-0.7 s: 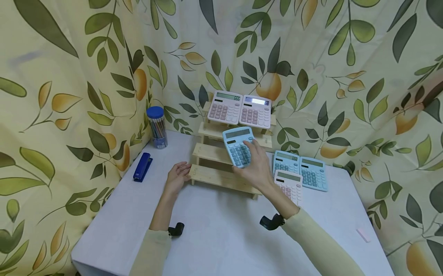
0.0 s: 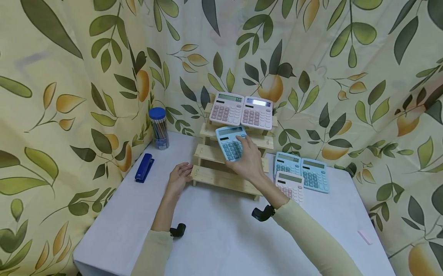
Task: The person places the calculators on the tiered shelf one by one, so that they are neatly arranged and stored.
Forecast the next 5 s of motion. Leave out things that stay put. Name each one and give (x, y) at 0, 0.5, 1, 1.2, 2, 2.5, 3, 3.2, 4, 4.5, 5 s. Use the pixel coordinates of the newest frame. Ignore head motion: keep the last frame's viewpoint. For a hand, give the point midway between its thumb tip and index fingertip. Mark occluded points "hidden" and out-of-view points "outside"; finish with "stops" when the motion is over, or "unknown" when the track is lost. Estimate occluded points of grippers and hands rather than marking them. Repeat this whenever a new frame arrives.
light blue calculator: (233, 143) (226, 139) (226, 137) (226, 136) (223, 134) stops
right hand: (239, 149) (232, 144) (230, 142) (228, 142) (224, 139) (226, 138) (227, 137) (227, 137) (241, 148) (264, 159) (283, 172)

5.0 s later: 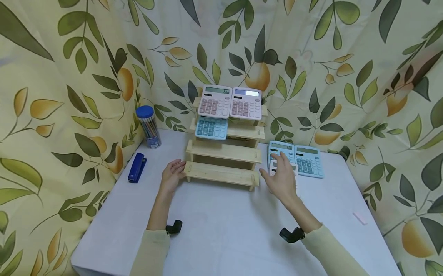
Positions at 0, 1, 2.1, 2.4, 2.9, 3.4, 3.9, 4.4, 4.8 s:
pink calculator: (284, 177) (284, 178) (284, 178) (285, 176) (284, 171) (283, 164) (283, 159) (281, 156) (279, 152)
right hand: (275, 162) (286, 180) (288, 181) (290, 179) (289, 175) (287, 169) (287, 165) (285, 161) (283, 158)

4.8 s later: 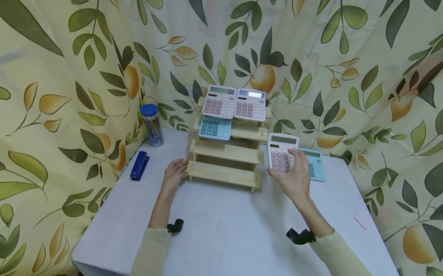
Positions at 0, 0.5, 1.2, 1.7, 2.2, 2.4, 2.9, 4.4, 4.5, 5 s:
pink calculator: (283, 154) (278, 150) (272, 147) (268, 145) (264, 143) (263, 142) (258, 139) (248, 134) stops
right hand: (287, 160) (283, 156) (277, 153) (274, 150) (270, 148) (269, 146) (264, 143) (251, 135) (250, 135) (247, 134)

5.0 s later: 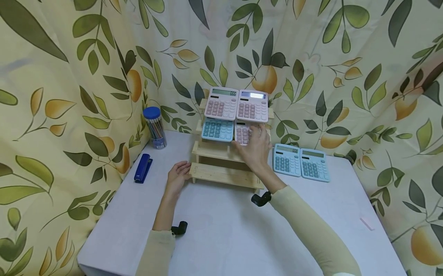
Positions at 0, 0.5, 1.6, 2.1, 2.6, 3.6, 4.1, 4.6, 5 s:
right hand: (250, 135) (249, 137) (249, 136) (251, 139) (263, 145) (292, 159) (302, 163) (311, 164) (317, 167)

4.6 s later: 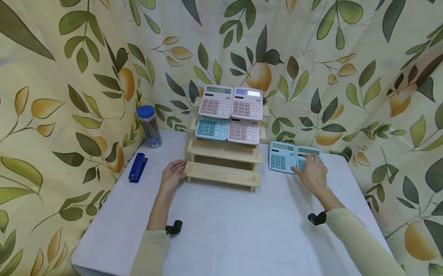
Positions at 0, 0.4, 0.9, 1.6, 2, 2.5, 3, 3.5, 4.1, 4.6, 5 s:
right hand: (306, 162) (312, 165) (312, 166) (313, 167) (316, 165) (319, 164) (322, 166) (325, 166) (324, 165) (322, 165) (319, 165)

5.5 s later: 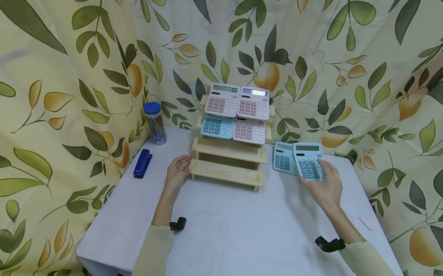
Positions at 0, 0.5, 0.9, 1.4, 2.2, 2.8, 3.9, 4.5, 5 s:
light blue calculator: (309, 162) (305, 162) (301, 164) (295, 165) (287, 166) (281, 166) (268, 165) (260, 164) (255, 163)
right hand: (318, 168) (314, 169) (310, 171) (305, 173) (295, 174) (290, 175) (278, 173) (270, 172) (265, 170)

